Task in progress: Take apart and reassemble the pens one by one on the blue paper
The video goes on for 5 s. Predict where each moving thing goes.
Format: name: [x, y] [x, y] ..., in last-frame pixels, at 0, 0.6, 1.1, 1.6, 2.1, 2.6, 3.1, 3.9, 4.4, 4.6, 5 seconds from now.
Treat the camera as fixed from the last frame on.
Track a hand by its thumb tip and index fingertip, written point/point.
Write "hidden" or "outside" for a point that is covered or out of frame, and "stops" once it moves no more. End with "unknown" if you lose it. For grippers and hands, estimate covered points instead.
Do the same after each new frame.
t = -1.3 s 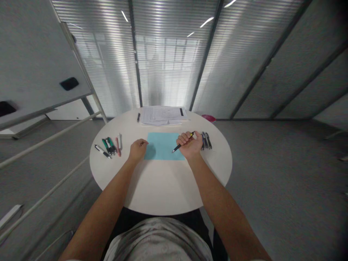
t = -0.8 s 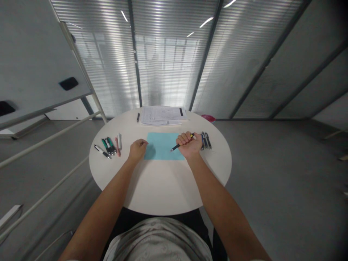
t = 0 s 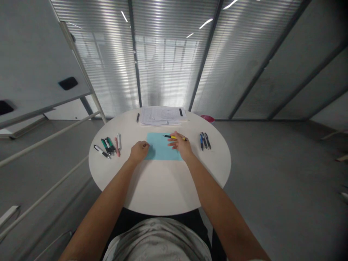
yellow and black pen: [175, 138] [173, 141] [175, 141] [183, 137] [182, 139] [184, 140] [180, 139] [190, 135] [193, 136] hidden hidden
right hand: [175, 132]/[172, 136] [167, 143]/[165, 146] [169, 142]/[168, 146] [178, 141]/[176, 133] [181, 133]/[180, 131] [195, 129]/[189, 142] [181, 132]/[177, 130] [194, 142]/[190, 136] [194, 140]/[191, 138] [196, 140]/[194, 139] [198, 142]/[195, 140]

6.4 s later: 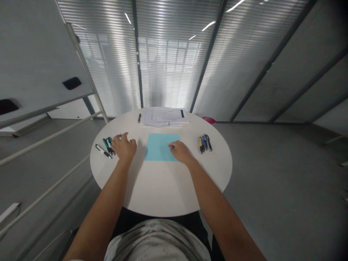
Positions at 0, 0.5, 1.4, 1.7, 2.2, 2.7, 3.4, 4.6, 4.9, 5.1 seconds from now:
white pen: [121, 137] [123, 139] [126, 141] [126, 141] [126, 133] [163, 141] stops
left hand: [131, 140]/[127, 133] [132, 144]/[128, 141] [125, 142]/[121, 144] [124, 142]/[121, 145] [124, 134]/[123, 134] [156, 145]/[156, 144] [150, 139]/[150, 141] stops
right hand: [172, 148]/[168, 147] [172, 148]/[168, 147] [172, 148]/[169, 147] [172, 148]/[169, 147] [172, 148]/[169, 147] [172, 141]/[170, 145] [174, 136]/[175, 143] stops

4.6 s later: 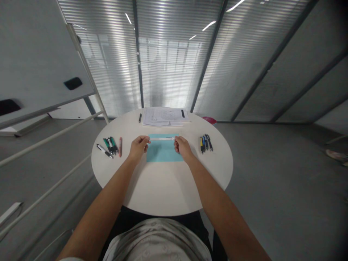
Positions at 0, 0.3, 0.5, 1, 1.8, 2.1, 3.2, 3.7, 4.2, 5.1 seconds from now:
left hand: [149, 138]/[148, 140] [149, 137]/[148, 140] [149, 138]/[148, 140] [149, 138]/[148, 140] [149, 138]/[148, 140] [152, 140]/[150, 141] [153, 141]/[150, 148] stops
right hand: [174, 136]/[177, 141] [175, 135]/[178, 143] [175, 136]/[178, 142] [175, 138]/[176, 141] [175, 138]/[176, 138] [175, 138]/[176, 138] [173, 136]/[172, 140] [170, 141]/[169, 139] stops

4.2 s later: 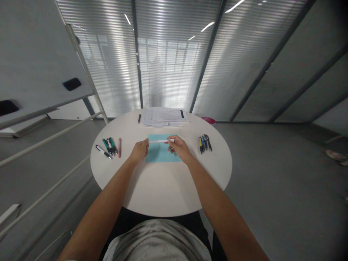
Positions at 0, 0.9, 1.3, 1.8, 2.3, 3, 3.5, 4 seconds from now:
left hand: [149, 139]/[147, 148] [150, 139]/[149, 149] [150, 139]/[148, 151] [152, 141]/[149, 147] [152, 141]/[149, 146] [151, 140]/[150, 147] [154, 142]/[151, 143] [153, 142]/[151, 142]

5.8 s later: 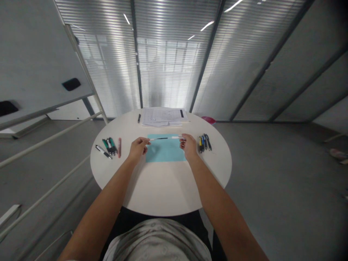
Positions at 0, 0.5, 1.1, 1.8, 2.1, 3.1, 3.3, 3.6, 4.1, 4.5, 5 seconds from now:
white pen: [178, 138] [179, 138] [176, 138] [171, 141] [177, 138] [172, 145] [170, 142] stops
white pen front barrel: [148, 141] [147, 141] [154, 148] stops
thin black ink refill: [163, 138] [164, 136] [161, 138] [155, 144] [149, 142] [149, 146] stops
left hand: [149, 139]/[148, 142] [150, 143]/[149, 142] [153, 149]/[152, 144] [153, 145]/[153, 144] [148, 144]/[149, 143] [141, 141]/[144, 139] [149, 147]/[153, 147] [157, 156]/[159, 155] [157, 155]/[159, 155] [149, 147]/[150, 145] [149, 149]/[151, 147]
right hand: [183, 136]/[183, 136] [184, 136]/[184, 136] [181, 137]/[180, 137] [176, 139]/[175, 140] [181, 138]/[180, 139] [176, 143]/[174, 142] [171, 145]/[169, 144] [165, 150]/[164, 152] stops

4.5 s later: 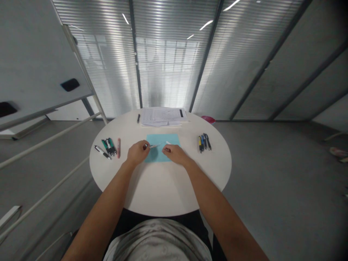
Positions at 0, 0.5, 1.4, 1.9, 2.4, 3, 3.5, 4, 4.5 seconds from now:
white pen front barrel: [154, 146] [154, 146] [154, 147] [152, 146] [150, 145] [146, 144] [148, 141] [160, 148] [161, 148]
thin black ink refill: [148, 146] [148, 146] [149, 147] [146, 146] [149, 147] [152, 149] [164, 140] [172, 145] [167, 145]
right hand: [163, 151]/[164, 154] [164, 151]/[164, 154] [163, 151]/[164, 154] [164, 150]/[163, 152] [160, 151]/[155, 144] [160, 150]/[160, 150] [171, 136]/[172, 138] [177, 132]/[169, 140] [176, 132]/[170, 141]

